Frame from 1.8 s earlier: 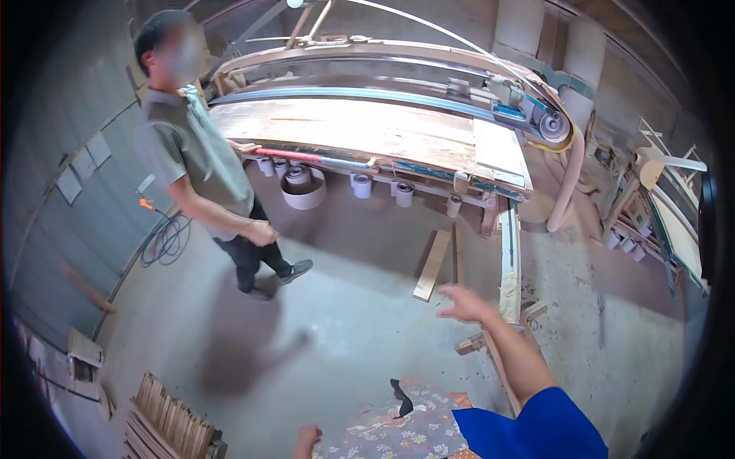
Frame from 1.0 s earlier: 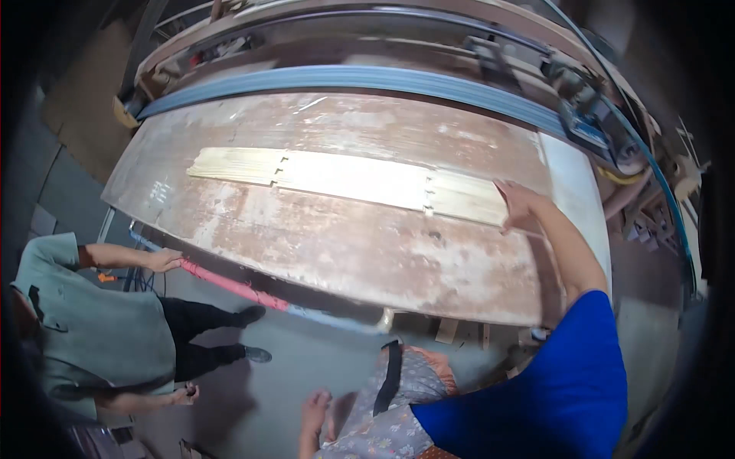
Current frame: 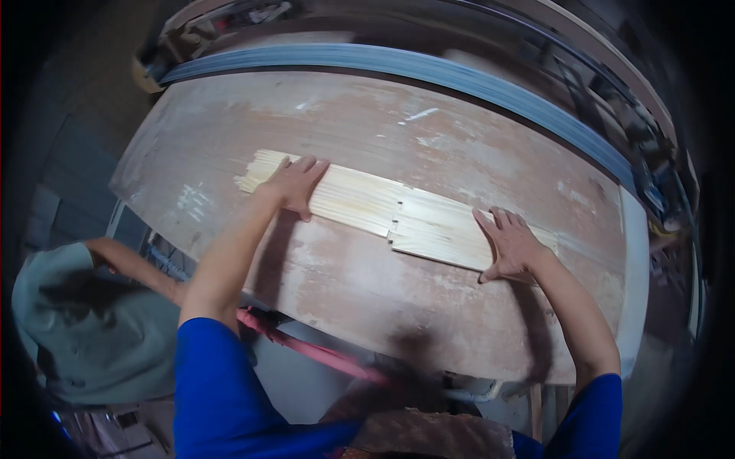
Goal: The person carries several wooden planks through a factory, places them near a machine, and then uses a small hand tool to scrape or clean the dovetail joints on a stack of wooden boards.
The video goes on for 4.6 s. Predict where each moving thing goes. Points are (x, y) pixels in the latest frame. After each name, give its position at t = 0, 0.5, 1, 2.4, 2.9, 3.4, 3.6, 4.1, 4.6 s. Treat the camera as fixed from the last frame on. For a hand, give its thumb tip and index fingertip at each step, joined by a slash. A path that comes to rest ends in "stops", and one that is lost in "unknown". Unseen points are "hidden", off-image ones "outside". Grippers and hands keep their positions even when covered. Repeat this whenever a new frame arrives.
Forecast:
bunch of dovetailed wooden planks: (408, 218) (422, 233) (452, 235) hidden hidden hidden hidden hidden hidden
left hand: (303, 221)/(324, 162) (283, 229)/(285, 170) (450, 266)/(471, 203) (520, 457)/(542, 445) outside unknown
right hand: (485, 275)/(478, 208) (484, 287)/(477, 220) (554, 313)/(551, 311) outside outside unknown

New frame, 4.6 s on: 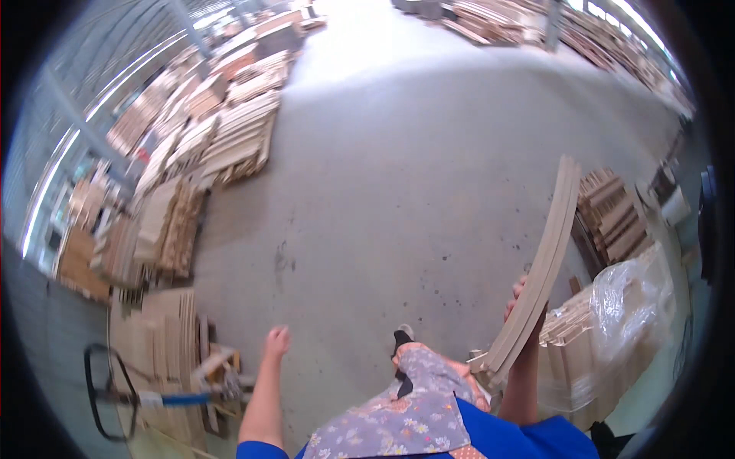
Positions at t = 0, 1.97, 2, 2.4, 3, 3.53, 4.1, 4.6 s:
bunch of dovetailed wooden planks: (542, 275) (346, 14) (347, 14) (343, 6) outside outside outside outside
left hand: (288, 336)/(290, 338) (295, 55)/(295, 57) (297, 55)/(297, 58) (291, 86)/(291, 88) (316, 30)/(316, 32) (307, 50)/(307, 52) (333, 14)/(332, 15) (328, 28)/(327, 29)
right hand: (535, 288)/(512, 277) (345, 20)/(341, 19) (346, 20)/(342, 19) (343, 11)/(339, 10) unknown

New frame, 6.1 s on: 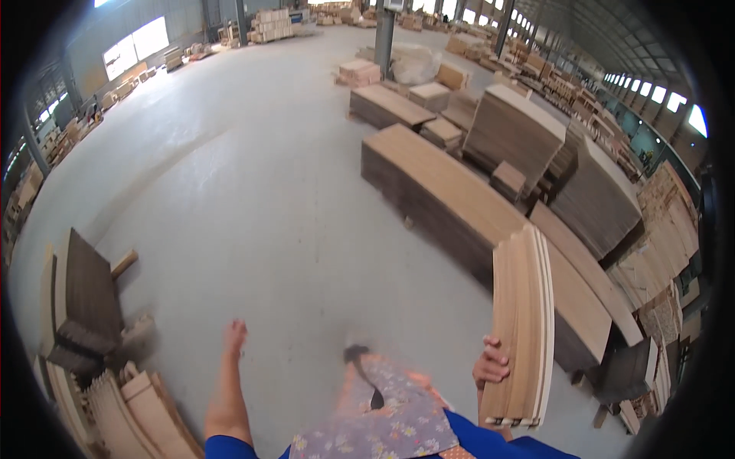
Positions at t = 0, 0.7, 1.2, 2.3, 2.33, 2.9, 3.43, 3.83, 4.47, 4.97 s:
bunch of dovetailed wooden planks: (520, 327) (352, 95) (332, 61) (326, 27) (327, 27) hidden hidden hidden hidden (338, 9)
left hand: (242, 320)/(244, 327) (236, 268)/(235, 275) (255, 80)/(256, 83) (285, 45)/(286, 48) (285, 47)/(285, 49) (278, 63)/(277, 65) (301, 30)/(301, 31) (295, 43)/(294, 44) (313, 23)/(313, 24) (309, 34)/(308, 35)
right hand: (510, 339)/(495, 337) (352, 104)/(338, 101) (329, 66)/(325, 63) (323, 31)/(321, 30) (323, 31)/(321, 30) unknown

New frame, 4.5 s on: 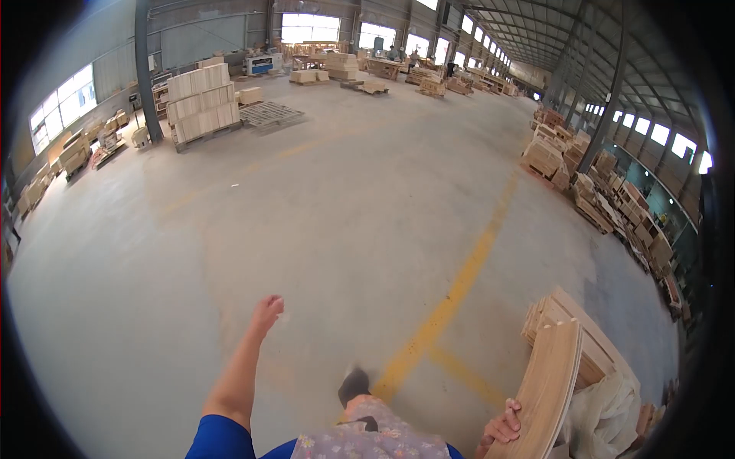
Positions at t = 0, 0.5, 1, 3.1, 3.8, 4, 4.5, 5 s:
bunch of dovetailed wooden planks: hidden (437, 165) (397, 116) (341, 62) (331, 59) (326, 57) (319, 57) (308, 55)
left hand: (280, 307)/(282, 313) (273, 350)/(270, 355) (291, 146)/(291, 150) (303, 86)/(301, 89) (298, 93)/(297, 95) (296, 92)/(295, 94) (291, 70)/(291, 71) (287, 82)/(287, 83)

